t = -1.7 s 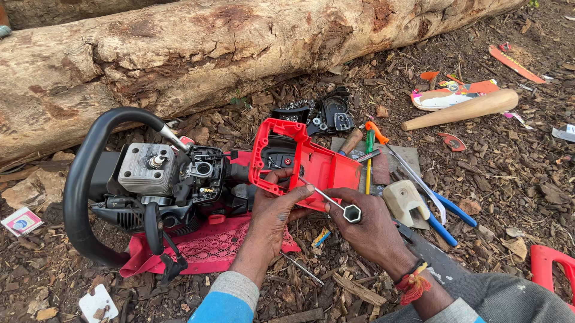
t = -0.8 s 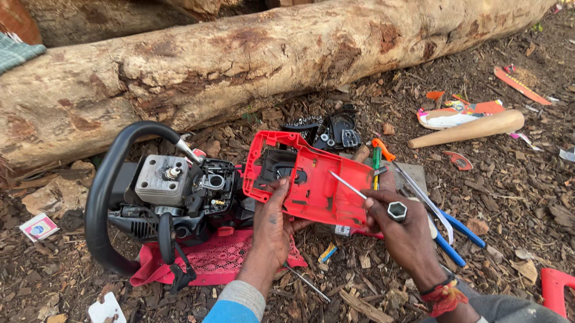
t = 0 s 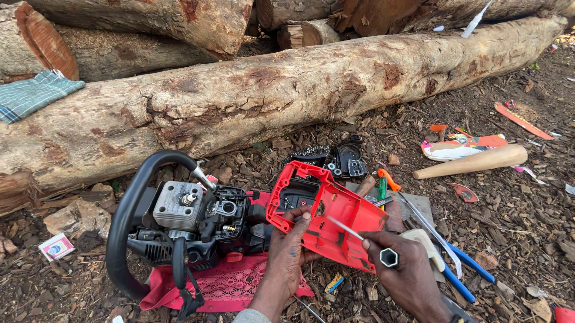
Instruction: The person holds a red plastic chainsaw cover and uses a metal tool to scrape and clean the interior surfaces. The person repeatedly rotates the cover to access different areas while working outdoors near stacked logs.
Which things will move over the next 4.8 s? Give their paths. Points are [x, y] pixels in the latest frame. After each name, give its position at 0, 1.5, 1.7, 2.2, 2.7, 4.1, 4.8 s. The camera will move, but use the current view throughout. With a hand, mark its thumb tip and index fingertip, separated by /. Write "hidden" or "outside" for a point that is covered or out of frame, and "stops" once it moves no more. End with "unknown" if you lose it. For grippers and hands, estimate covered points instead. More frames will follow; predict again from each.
red plastic chainsaw cover: [325, 214] [333, 214] [329, 214] [331, 215] [324, 204] [322, 201] [327, 206]
metal socket wrench screwdriver: [364, 240] [374, 230] [367, 238] [372, 233] [360, 247] [355, 244] [350, 250]
left hand: [306, 215]/[307, 211] [317, 219]/[316, 216] [314, 218]/[313, 215] [315, 220]/[315, 218] [304, 213]/[303, 204] [295, 214]/[297, 203] [299, 216]/[301, 202]
right hand: [366, 244]/[362, 237] [375, 234]/[366, 231] [370, 236]/[365, 236] [373, 238]/[367, 231] [360, 249]/[354, 246] [352, 250]/[352, 249] [352, 252]/[350, 251]

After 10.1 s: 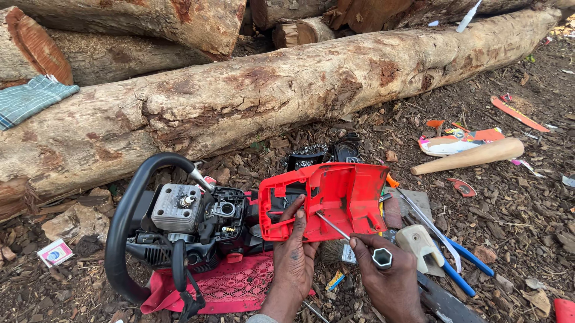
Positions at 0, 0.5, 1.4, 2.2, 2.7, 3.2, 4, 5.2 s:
red plastic chainsaw cover: [323, 201] [330, 209] [332, 211] [327, 202] [315, 207] [318, 206] [319, 207] [319, 202]
metal socket wrench screwdriver: [352, 240] [352, 246] [364, 237] [365, 235] [359, 244] [360, 244] [365, 240] [358, 243]
left hand: [300, 213]/[299, 201] [306, 217]/[309, 206] [309, 214]/[309, 203] [295, 208]/[298, 208] [267, 202]/[289, 212] [274, 202]/[286, 205] [272, 202]/[292, 208] [274, 198]/[288, 203]
right hand: [355, 243]/[357, 241] [351, 250]/[351, 244] [363, 242]/[366, 234] [370, 237]/[371, 236] [366, 241]/[364, 247] [368, 240]/[366, 247] [372, 236]/[368, 241] [361, 249]/[355, 242]

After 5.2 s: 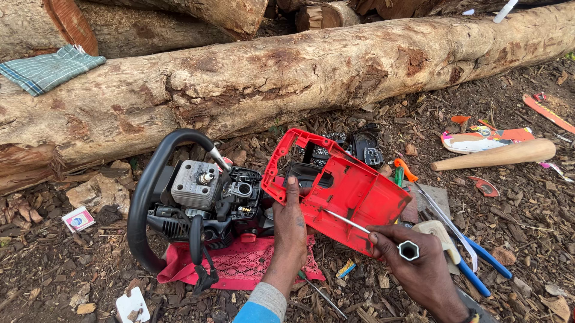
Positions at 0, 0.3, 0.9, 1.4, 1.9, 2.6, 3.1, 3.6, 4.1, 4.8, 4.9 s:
red plastic chainsaw cover: [334, 190] [337, 190] [334, 189] [336, 189] [334, 189] [339, 192] [351, 208] [355, 209] [350, 206] [346, 222] [344, 222]
metal socket wrench screwdriver: [371, 233] [368, 235] [364, 236] [362, 235] [361, 235] [364, 238] [379, 239] [385, 235] [375, 240] [366, 245] [363, 245]
left hand: [290, 182]/[303, 188] [293, 181]/[309, 189] [289, 182]/[302, 189] [290, 181]/[305, 188] [291, 182]/[303, 188] [295, 182]/[310, 186] [324, 188]/[335, 197] [333, 187]/[339, 194] [327, 188]/[332, 196] [296, 190]/[314, 209] [292, 191]/[312, 204]
right hand: [374, 239]/[368, 233] [370, 244]/[367, 232] [367, 245]/[367, 233] [368, 247]/[365, 233] [368, 246]/[366, 233] [365, 245]/[365, 235] [379, 235]/[375, 239] [390, 232]/[384, 234] [379, 238]/[374, 240] [371, 249]/[368, 246] [369, 252]/[366, 244]

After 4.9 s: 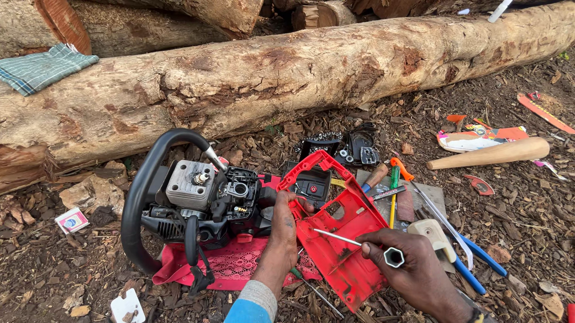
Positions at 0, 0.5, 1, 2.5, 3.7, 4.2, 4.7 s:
right hand: [365, 251]/[362, 243] [356, 253]/[355, 245] [352, 248]/[351, 250] [359, 253]/[356, 248] stops

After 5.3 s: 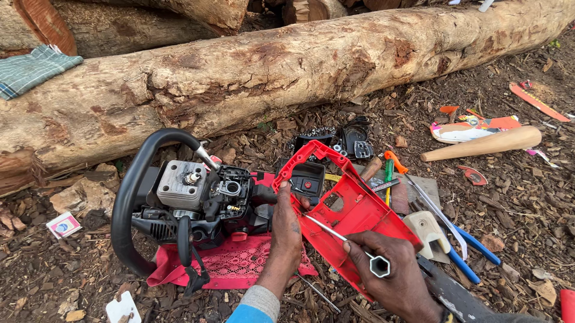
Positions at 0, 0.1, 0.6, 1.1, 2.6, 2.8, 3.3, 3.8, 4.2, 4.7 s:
red plastic chainsaw cover: [344, 214] [345, 212] [339, 210] [339, 195] [322, 182] [318, 180] [321, 180] [322, 184] [321, 186] [315, 183]
metal socket wrench screwdriver: [346, 240] [344, 241] [342, 242] [346, 239] [366, 231] [359, 237] [355, 241] [350, 245] [346, 248] [339, 252]
left hand: [281, 183]/[304, 202] [281, 187]/[303, 201] [278, 188]/[301, 206] [296, 196]/[311, 193] [300, 197]/[304, 195] [297, 200]/[298, 195] [304, 196]/[298, 192] [293, 188]/[304, 181] [287, 189]/[297, 191] [283, 192]/[296, 181]
right hand: [346, 247]/[347, 243] [346, 248]/[345, 241] [345, 247]/[343, 240] [346, 242]/[347, 244] [372, 231]/[361, 229] [361, 238]/[355, 236] [357, 246]/[352, 233] [354, 252]/[351, 241] [349, 255]/[345, 244] [343, 260]/[337, 244]

